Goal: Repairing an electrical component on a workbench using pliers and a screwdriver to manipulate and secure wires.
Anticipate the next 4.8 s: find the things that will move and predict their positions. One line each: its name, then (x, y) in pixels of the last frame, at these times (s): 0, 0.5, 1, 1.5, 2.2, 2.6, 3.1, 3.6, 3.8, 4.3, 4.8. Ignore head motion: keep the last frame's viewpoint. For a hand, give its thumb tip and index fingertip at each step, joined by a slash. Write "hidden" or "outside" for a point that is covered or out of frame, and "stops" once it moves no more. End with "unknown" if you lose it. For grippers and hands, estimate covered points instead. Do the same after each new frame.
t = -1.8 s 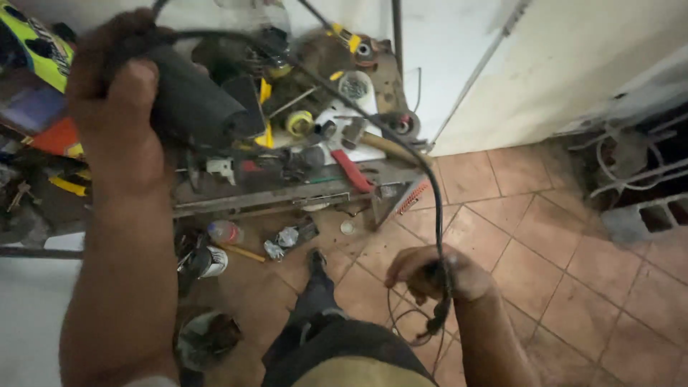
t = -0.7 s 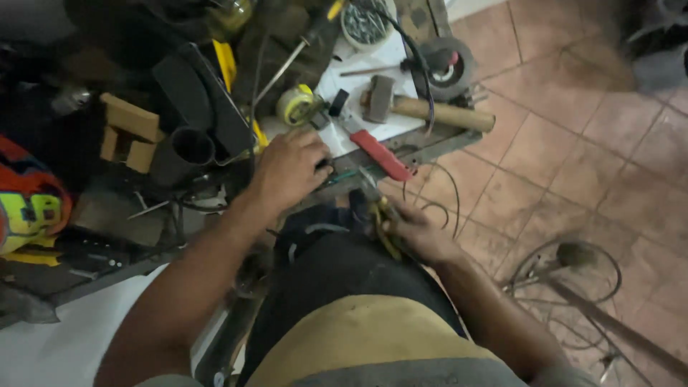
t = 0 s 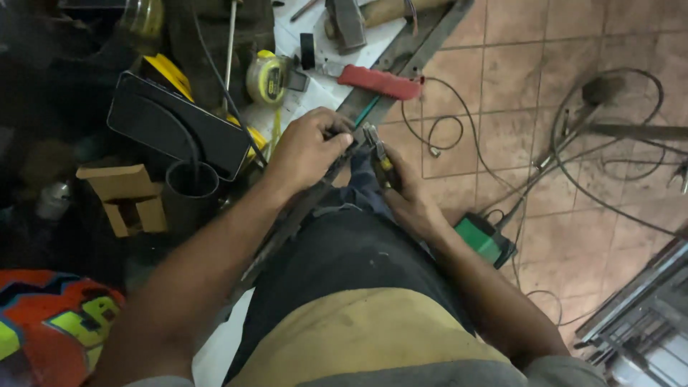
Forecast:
yellow-handled pliers: (381, 157) (368, 146) (373, 148) (370, 151) (445, 131) (410, 104) (342, 10) (350, 15) (355, 4) stops
black power cord: (224, 91) (224, 91) (224, 91) (224, 91) (224, 91) (224, 91) (224, 91) (224, 91) (224, 91) (224, 91) outside
left hand: (349, 136)/(348, 135) (352, 137)/(349, 136) (363, 143)/(350, 149) (365, 144)/(355, 143) (349, 130)/(347, 134) (343, 119)/(347, 116) (299, 93)/(310, 84) (264, 222)/(264, 215) (231, 240)/(225, 242) (306, 175)/(292, 168) outside
right hand: (385, 188)/(385, 140) (368, 183)/(370, 137) (366, 180)/(369, 134) (365, 175)/(368, 150) (414, 146)/(414, 141) (399, 123)/(414, 93) (371, 27)/outside (381, 37)/(365, 2) (360, 112)/(350, 94) (368, 131)/(359, 121) (442, 6)/outside

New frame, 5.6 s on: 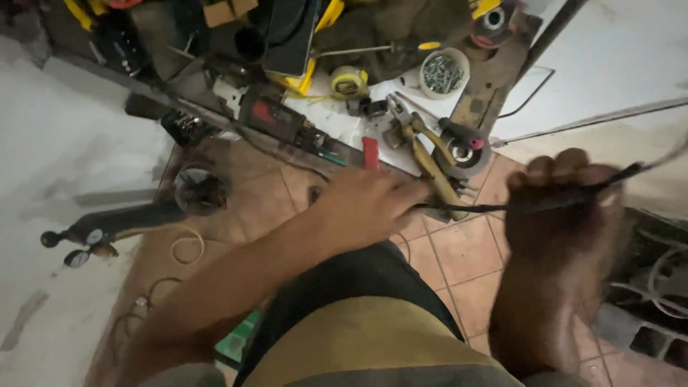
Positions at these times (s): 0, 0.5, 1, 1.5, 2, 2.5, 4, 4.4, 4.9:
black power cord: (473, 209) (389, 265) (344, 253) (387, 237) (371, 245) (356, 250) (336, 256) (335, 256) (341, 256)
left hand: (410, 211)/(420, 187) (276, 272)/(329, 207) (317, 184)/(322, 173) (333, 179)/(333, 162) (341, 184)/(334, 169) (341, 178)/(321, 174) (324, 137)/(342, 102) (325, 138)/(346, 108) (328, 140)/(338, 118)
right hand: (602, 193)/(588, 180) (394, 192)/(358, 194) (342, 177)/(340, 179) (374, 169)/(371, 170) (355, 183)/(354, 173) (335, 183)/(336, 178) (331, 143)/(336, 138) stops

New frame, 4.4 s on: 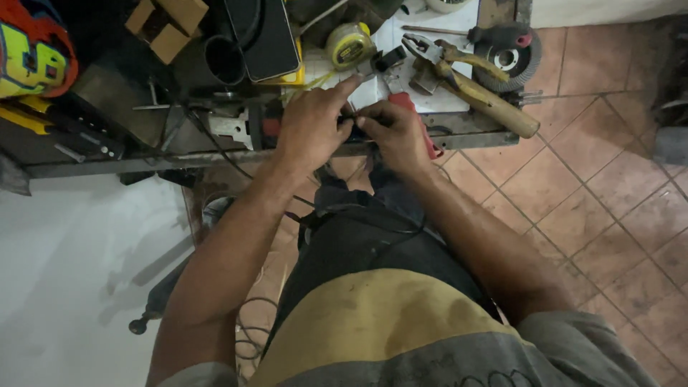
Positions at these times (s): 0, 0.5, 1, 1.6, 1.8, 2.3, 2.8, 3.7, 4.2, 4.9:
black power cord: (414, 231) (419, 228) (419, 228) (419, 230) (420, 230) (422, 229) (423, 229) (434, 216) (433, 203) (435, 201)
left hand: (351, 122)/(361, 78) (358, 122)/(358, 93) (362, 115)/(355, 107) (379, 108)/(364, 100) (371, 108)/(366, 99) (362, 123)/(358, 114) (362, 117)/(362, 99) (369, 128)/(360, 113) (368, 126)/(360, 124) (368, 123)/(366, 114)
right hand: (360, 120)/(359, 118) (362, 122)/(360, 111) (365, 124)/(366, 116) (395, 102)/(388, 104) (387, 110)/(384, 107) (378, 119)/(377, 115) (370, 125)/(365, 116) (373, 128)/(377, 106) (370, 133)/(372, 123) (372, 127)/(374, 119)

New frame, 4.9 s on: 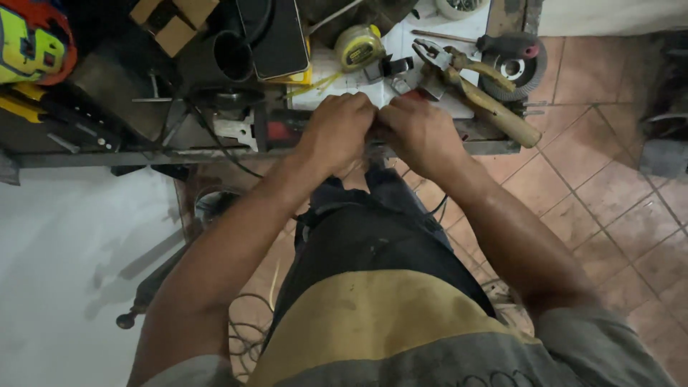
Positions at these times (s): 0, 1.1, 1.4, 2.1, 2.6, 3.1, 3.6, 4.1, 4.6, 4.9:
yellow-handled pliers: (457, 62) (457, 62) (457, 62) (457, 62) (457, 62) (457, 62) (457, 62) (446, 63) (529, 120) (439, 152)
black power cord: (439, 206) (433, 197) (424, 193) (421, 192) (415, 189) (397, 184) (413, 191) (406, 170) stops
left hand: (375, 125)/(373, 116) (375, 134)/(370, 122) (377, 130)/(365, 123) (376, 124)/(363, 126) (383, 120)/(369, 118) (378, 134)/(366, 133) (374, 130)/(372, 130) (369, 136)/(365, 131) (376, 129)/(369, 121) (383, 124)/(371, 124)
right hand: (379, 130)/(381, 122) (390, 124)/(388, 122) (382, 130)/(380, 118) (382, 135)/(393, 130) (379, 132)/(387, 127) (382, 135)/(382, 129) (376, 157)/(384, 124) (414, 96)/(455, 64) (471, 149)/(468, 135) (447, 167)/(448, 130)

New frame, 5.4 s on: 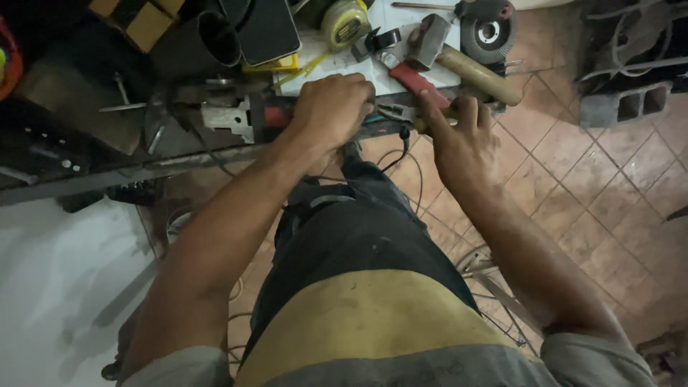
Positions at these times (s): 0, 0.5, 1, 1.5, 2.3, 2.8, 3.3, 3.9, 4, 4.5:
yellow-handled pliers: (419, 118) (417, 137) (426, 125) (413, 126) (415, 135) (470, 77) (457, 7) stops
red utility knife: (416, 83) (416, 83) (416, 83) (416, 83) (416, 83) (416, 83) (419, 75) (563, 190) (590, 244) (606, 322)
black electrical tape roll: (386, 40) (386, 40) (386, 40) (386, 40) (386, 40) (386, 40) (407, 42) (498, 185) (499, 212) (555, 294)
black power cord: (402, 154) (389, 148) (384, 147) (381, 147) (387, 147) (233, 167) stops
left hand: (374, 109)/(366, 105) (375, 104)/(361, 111) (376, 104)/(362, 110) (369, 111)/(364, 105) (377, 108)/(364, 114) (379, 107)/(373, 79) (425, 41)/(407, 13) (516, 192)/(524, 177) (515, 216)/(522, 209) (593, 312)/(577, 291)
right hand: (429, 126)/(425, 94) (417, 145)/(419, 151) (437, 137)/(432, 105) (428, 145)/(416, 106) (421, 149)/(419, 149) (478, 99)/(461, 50) (425, 105)/(441, 70) (543, 193)/(534, 168) (561, 250)/(555, 220) (575, 323)/(575, 316)

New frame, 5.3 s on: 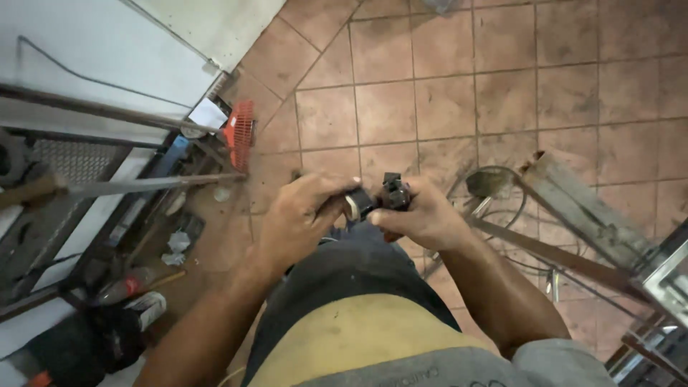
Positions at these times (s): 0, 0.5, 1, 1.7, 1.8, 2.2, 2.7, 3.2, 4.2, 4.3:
red utility knife: (394, 199) (443, 78) outside outside outside outside outside outside outside outside
black electrical tape roll: (358, 203) (411, 59) outside outside outside outside outside outside outside outside
left hand: (344, 188)/(356, 181) (412, 31)/(424, 16) outside outside outside outside outside outside outside outside
right hand: (366, 216)/(376, 215) (416, 57)/(422, 68) outside outside outside outside outside outside outside outside

